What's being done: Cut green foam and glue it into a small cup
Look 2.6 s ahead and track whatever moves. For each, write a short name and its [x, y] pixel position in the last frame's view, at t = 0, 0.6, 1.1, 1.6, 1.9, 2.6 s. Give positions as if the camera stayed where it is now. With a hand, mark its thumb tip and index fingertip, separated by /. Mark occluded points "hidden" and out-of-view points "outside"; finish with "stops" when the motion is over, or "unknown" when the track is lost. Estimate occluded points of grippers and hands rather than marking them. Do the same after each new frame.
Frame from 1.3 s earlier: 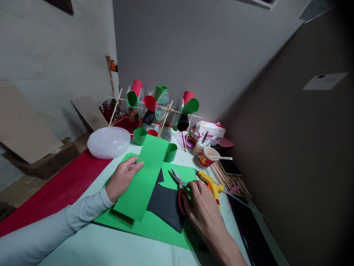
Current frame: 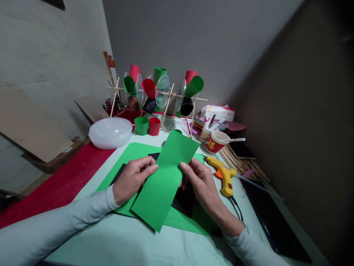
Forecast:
green foam strip: [165, 180] [182, 170] [179, 172] [175, 177] [161, 194] [159, 223]
right hand: [180, 163]/[184, 174] [196, 155]/[196, 161] [193, 156]/[197, 165] [189, 157]/[193, 166] [172, 173]/[171, 182] [169, 229]/[160, 242]

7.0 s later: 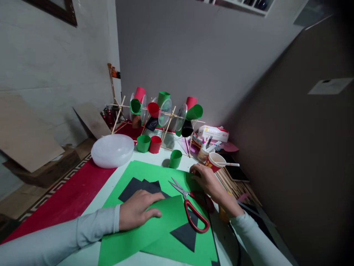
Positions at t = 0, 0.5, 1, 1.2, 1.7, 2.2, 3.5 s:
green foam strip: [145, 231] [150, 226] [143, 232] [144, 234] [144, 237] [147, 241] [144, 231]
large green foam sheet: [166, 181] [165, 181] [165, 182] [167, 180] [169, 178] [161, 172] [244, 146]
left hand: [161, 214]/[165, 203] [160, 212]/[164, 209] [163, 212]/[165, 208] [161, 212]/[165, 212] [160, 212]/[165, 212] [158, 220]/[167, 220] [163, 214]/[168, 204]
right hand: [189, 175]/[189, 171] [191, 174]/[192, 175] [190, 179]/[192, 179] [195, 177]/[194, 180] [201, 173]/[195, 173] [201, 168]/[195, 167] [289, 153]/[290, 144]

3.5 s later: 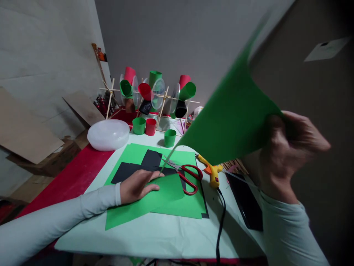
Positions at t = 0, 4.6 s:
right hand: [272, 120]/[274, 110] [201, 168]/[201, 174]

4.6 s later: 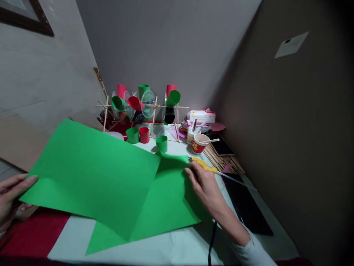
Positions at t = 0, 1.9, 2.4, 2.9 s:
large green foam sheet: [163, 203] [231, 188] [221, 189] [212, 190]
right hand: [185, 170]/[187, 176] [289, 214]/[292, 214] unknown

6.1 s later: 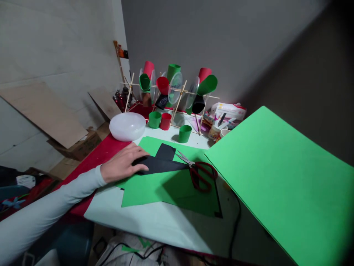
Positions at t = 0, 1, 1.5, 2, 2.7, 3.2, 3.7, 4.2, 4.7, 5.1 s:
green foam strip: [158, 188] [154, 178] [136, 150] [114, 114] [130, 144] [140, 159] [140, 161] stops
long black foam strips: [158, 166] [157, 158] [143, 120] [124, 69] [117, 181] [128, 193] [128, 194] [156, 131] stops
large green foam sheet: hidden hidden hidden [211, 200] [168, 199] stops
large green foam sheet: hidden hidden hidden [211, 200] [168, 199] stops
left hand: [148, 167]/[148, 156] [157, 164]/[156, 160] unknown

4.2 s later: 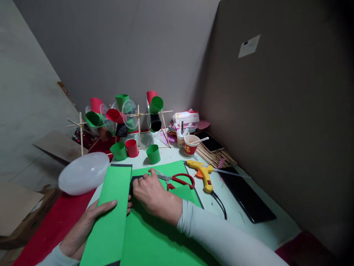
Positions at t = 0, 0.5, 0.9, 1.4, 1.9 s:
green foam strip: [109, 214] [110, 214] [109, 213] [107, 216] [108, 224]
long black foam strips: [121, 166] [120, 167] [119, 167] outside outside
small black foam square: [136, 183] [134, 180] [133, 180] [135, 173] [116, 197]
right hand: [139, 192]/[138, 191] [134, 190]/[139, 180] [133, 190]/[134, 186] [136, 179]/[137, 173] [132, 206]/[134, 197]

